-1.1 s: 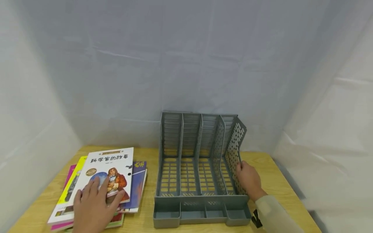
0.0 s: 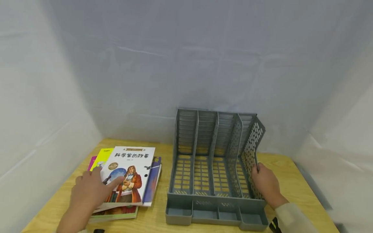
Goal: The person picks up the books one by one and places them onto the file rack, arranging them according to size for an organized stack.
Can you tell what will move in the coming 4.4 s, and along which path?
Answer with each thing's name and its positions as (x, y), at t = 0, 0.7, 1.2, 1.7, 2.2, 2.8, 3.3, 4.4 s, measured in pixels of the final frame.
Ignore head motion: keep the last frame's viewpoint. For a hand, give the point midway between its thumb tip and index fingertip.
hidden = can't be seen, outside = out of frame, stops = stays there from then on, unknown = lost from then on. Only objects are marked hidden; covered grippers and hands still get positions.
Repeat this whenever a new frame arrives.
white book with portrait cover: (126, 174) (124, 174) (114, 133) (111, 143) (150, 143) (137, 143) (119, 140) (119, 141)
left hand: (112, 173) (102, 164) (105, 151) (114, 160) (133, 152) (127, 163) (119, 169) (118, 170)
right hand: (248, 168) (249, 169) (248, 168) (248, 167) (248, 167) (247, 168) (248, 159) (243, 151)

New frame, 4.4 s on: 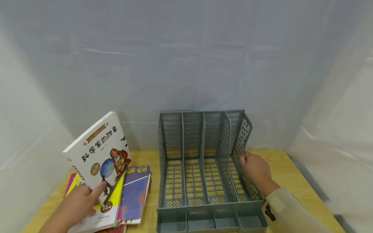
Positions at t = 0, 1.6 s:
white book with portrait cover: (101, 155) (88, 163)
left hand: (101, 189) (93, 179)

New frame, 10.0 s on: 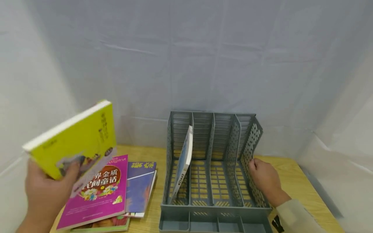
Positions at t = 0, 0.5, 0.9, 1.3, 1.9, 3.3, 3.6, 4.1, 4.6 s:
yellow book: (79, 146) (98, 161) (99, 147) (107, 157) (101, 157) (113, 157) (111, 157) (106, 152) (120, 144)
left hand: (72, 155) (94, 159) (100, 154) (104, 161) (100, 162) (108, 164) (107, 163) (107, 158) (119, 152)

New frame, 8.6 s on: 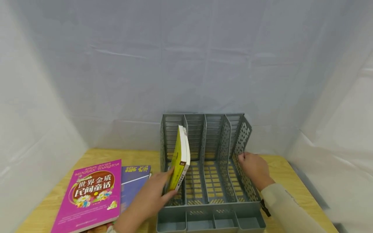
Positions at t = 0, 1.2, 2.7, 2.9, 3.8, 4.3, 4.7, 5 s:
magenta book: (91, 194) (93, 196) (90, 197) (89, 197) (83, 177) (108, 169) (127, 164) (127, 165)
left hand: (171, 176) (73, 187) (78, 195) (73, 193) (58, 168) (96, 170) (116, 176) (117, 176)

